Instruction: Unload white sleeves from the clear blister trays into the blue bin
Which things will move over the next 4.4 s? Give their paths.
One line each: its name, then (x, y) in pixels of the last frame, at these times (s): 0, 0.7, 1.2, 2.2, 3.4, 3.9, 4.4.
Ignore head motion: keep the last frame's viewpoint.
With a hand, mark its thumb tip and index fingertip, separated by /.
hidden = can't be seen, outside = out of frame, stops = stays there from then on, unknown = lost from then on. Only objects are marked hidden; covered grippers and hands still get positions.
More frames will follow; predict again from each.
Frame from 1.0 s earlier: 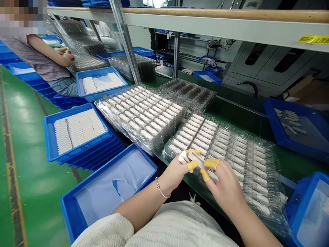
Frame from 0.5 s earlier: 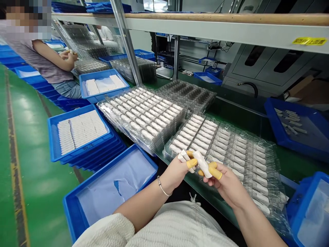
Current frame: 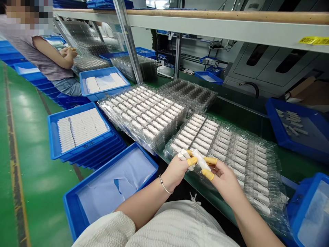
white plastic sleeve: (202, 161) (194, 157) hidden hidden hidden hidden hidden
white plastic sleeve: (187, 157) (175, 150) (187, 158) (207, 166) (225, 171) (213, 170) (221, 169)
white plastic sleeve: (183, 158) (172, 154) (183, 163) (188, 162) (184, 155) (190, 161) (204, 177)
left hand: (199, 159)/(197, 158) (183, 147)/(183, 142) (192, 157)/(197, 149) (205, 165)/(204, 161) (197, 152)/(196, 148) (199, 159)/(202, 150) (216, 187)/(223, 163)
right hand: (203, 169)/(202, 161) (201, 163)/(200, 164) (199, 166)/(196, 165) (211, 169)/(210, 175) (230, 176)/(228, 173) (222, 175)/(218, 179) (215, 188)/(209, 187)

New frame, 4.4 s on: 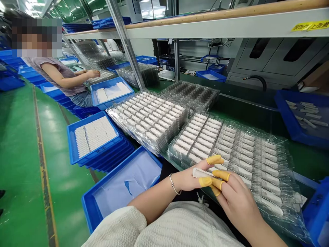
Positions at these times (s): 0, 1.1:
white plastic sleeve: (205, 175) (215, 169)
left hand: (214, 184)/(223, 160) (213, 163)/(217, 169)
right hand: (216, 186)/(210, 185) (218, 177)/(218, 169)

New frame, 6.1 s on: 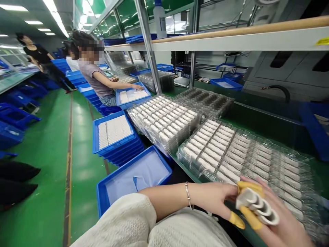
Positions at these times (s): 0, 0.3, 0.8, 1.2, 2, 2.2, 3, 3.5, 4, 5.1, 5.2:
bunch of white sleeves: hidden (210, 191) (211, 194) (215, 199) (216, 199) (217, 198) (226, 174) (219, 181) (219, 181) (209, 172) (209, 172)
left hand: (246, 238)/(252, 213) (213, 210)/(214, 202) (217, 205)/(216, 200) (217, 204)/(213, 202) (211, 209)/(212, 202) (213, 211)/(216, 202) (233, 194)/(233, 172) (231, 191)/(234, 177) (231, 192)/(232, 179) (222, 179)/(221, 180) (222, 178)/(223, 180)

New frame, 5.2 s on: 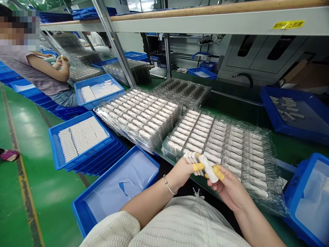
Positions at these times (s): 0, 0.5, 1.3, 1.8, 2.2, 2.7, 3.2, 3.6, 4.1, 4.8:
bunch of white sleeves: (194, 163) (194, 164) (187, 158) (188, 158) (185, 158) (189, 160) (189, 162) (189, 162) (187, 161) (187, 158)
white plastic sleeve: (208, 169) (206, 166) (218, 149) (217, 151) (216, 151) (213, 152) stops
white plastic sleeve: hidden hidden hidden hidden hidden hidden (200, 162) (204, 167) (202, 163) (214, 144)
left hand: (206, 166)/(207, 167) (206, 166)/(205, 166) (198, 159)/(198, 153) (199, 159)/(198, 154) (196, 159)/(195, 154) (198, 162)/(201, 158) (202, 168)/(205, 157) (202, 164)/(203, 164) (201, 162)/(199, 159) (197, 161)/(199, 153)
right hand: (214, 169)/(210, 172) (207, 171)/(208, 171) (225, 151)/(224, 152) (220, 153)/(219, 154) (218, 152)/(216, 149) (212, 153)/(211, 156) (206, 172)/(206, 174) (209, 165)/(207, 171) (207, 168)/(204, 162) (219, 146)/(218, 147)

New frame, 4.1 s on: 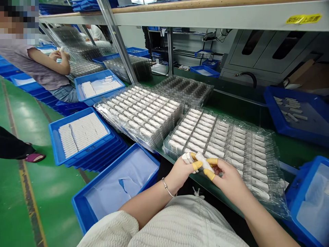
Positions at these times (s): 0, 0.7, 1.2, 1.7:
white plastic sleeve: (205, 164) (216, 144) (218, 147) (218, 147)
white plastic sleeve: hidden hidden (198, 163) (207, 166)
left hand: (203, 162)/(202, 160) (199, 161)/(200, 153) (207, 173)/(210, 154) (204, 164)/(203, 162)
right hand: (209, 168)/(206, 162) (221, 146)/(220, 147) (206, 173)/(203, 174) (212, 165)/(210, 174)

